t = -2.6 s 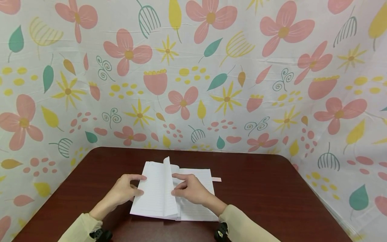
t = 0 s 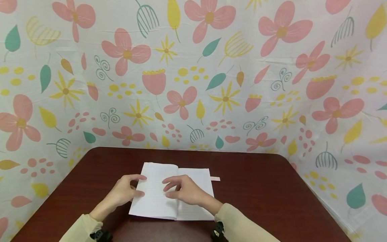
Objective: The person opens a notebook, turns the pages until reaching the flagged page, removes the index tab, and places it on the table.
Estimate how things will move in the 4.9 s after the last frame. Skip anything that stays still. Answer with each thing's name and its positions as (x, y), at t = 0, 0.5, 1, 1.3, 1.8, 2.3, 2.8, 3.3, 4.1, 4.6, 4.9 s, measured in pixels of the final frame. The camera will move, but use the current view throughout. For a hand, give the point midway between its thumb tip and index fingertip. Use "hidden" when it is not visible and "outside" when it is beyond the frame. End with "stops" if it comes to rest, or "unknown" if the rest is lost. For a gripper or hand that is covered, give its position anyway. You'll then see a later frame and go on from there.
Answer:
right hand: (170, 190) (202, 187) (217, 192) (218, 195) (217, 196) (216, 197) (215, 196) (212, 192) (210, 183) (210, 181) (206, 178)

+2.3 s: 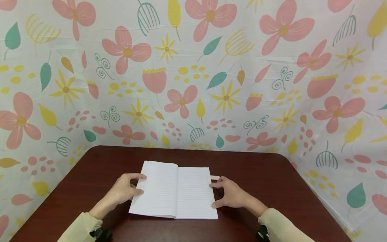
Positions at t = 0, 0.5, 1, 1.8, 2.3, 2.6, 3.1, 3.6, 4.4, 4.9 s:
right hand: (216, 196) (215, 195) (212, 191) (210, 182) (210, 180) (206, 177) (197, 174) (191, 178) (183, 181) (179, 182)

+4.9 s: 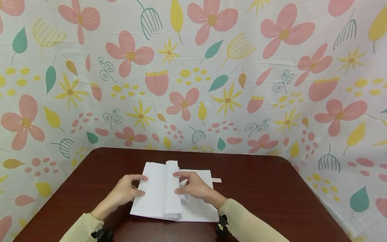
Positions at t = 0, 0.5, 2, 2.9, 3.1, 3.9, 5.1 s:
right hand: (180, 184) (175, 184) (168, 183) (177, 187) (188, 188) (214, 196) (216, 198)

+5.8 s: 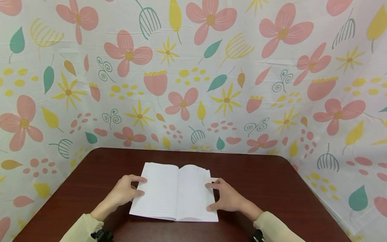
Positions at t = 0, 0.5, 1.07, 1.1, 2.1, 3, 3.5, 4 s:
right hand: (212, 198) (207, 195) (199, 191) (198, 191) (189, 186) (181, 187) (177, 190) (177, 190)

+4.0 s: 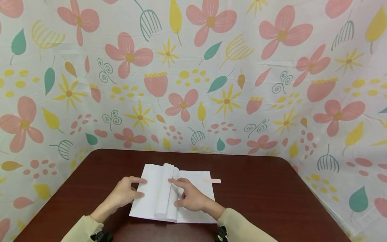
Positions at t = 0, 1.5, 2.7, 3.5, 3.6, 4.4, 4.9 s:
pink index tab: (212, 181) (212, 181) (212, 181) (211, 180) (211, 180) (211, 180) (221, 178)
left hand: (152, 189) (152, 185) (191, 189) (192, 194) stops
right hand: (177, 191) (180, 194) (216, 177) (218, 179) (218, 179) (218, 180) (227, 177)

